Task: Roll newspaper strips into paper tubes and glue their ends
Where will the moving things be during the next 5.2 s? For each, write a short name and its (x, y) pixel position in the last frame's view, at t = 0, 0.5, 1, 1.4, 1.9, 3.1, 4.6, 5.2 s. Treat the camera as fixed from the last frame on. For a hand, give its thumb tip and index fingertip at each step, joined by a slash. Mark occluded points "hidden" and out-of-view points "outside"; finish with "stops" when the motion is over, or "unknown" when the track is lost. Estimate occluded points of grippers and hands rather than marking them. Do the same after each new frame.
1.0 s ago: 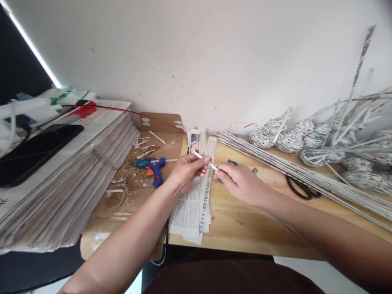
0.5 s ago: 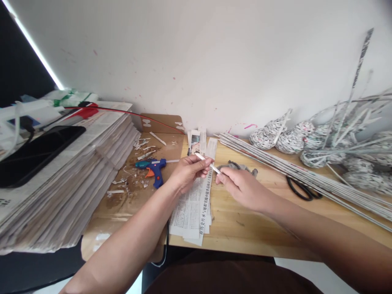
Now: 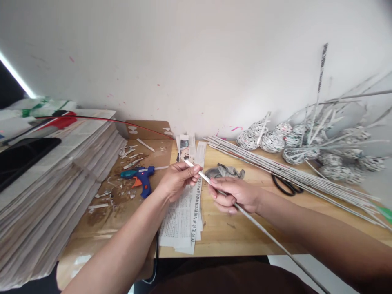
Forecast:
rolled newspaper tube: (244, 212) (261, 175) (279, 167) hidden hidden hidden hidden hidden
crumpled gray cloth: (225, 172) (225, 172) (225, 172) (225, 172) (225, 172) (225, 172) (184, 152) (221, 168)
left hand: (201, 167)/(201, 169) (184, 153)/(185, 155) (169, 147)/(172, 162) (173, 148)/(173, 163) (174, 148)/(174, 162) (169, 147)/(174, 160) (168, 145)/(196, 148) (202, 184)/(194, 173)
right hand: (209, 180)/(213, 198) (250, 172)/(245, 176) (257, 157)/(255, 152) (254, 158)/(253, 158) (249, 162)/(250, 163) (211, 170)/(207, 163) (186, 139)/(189, 144) (210, 157)/(216, 162)

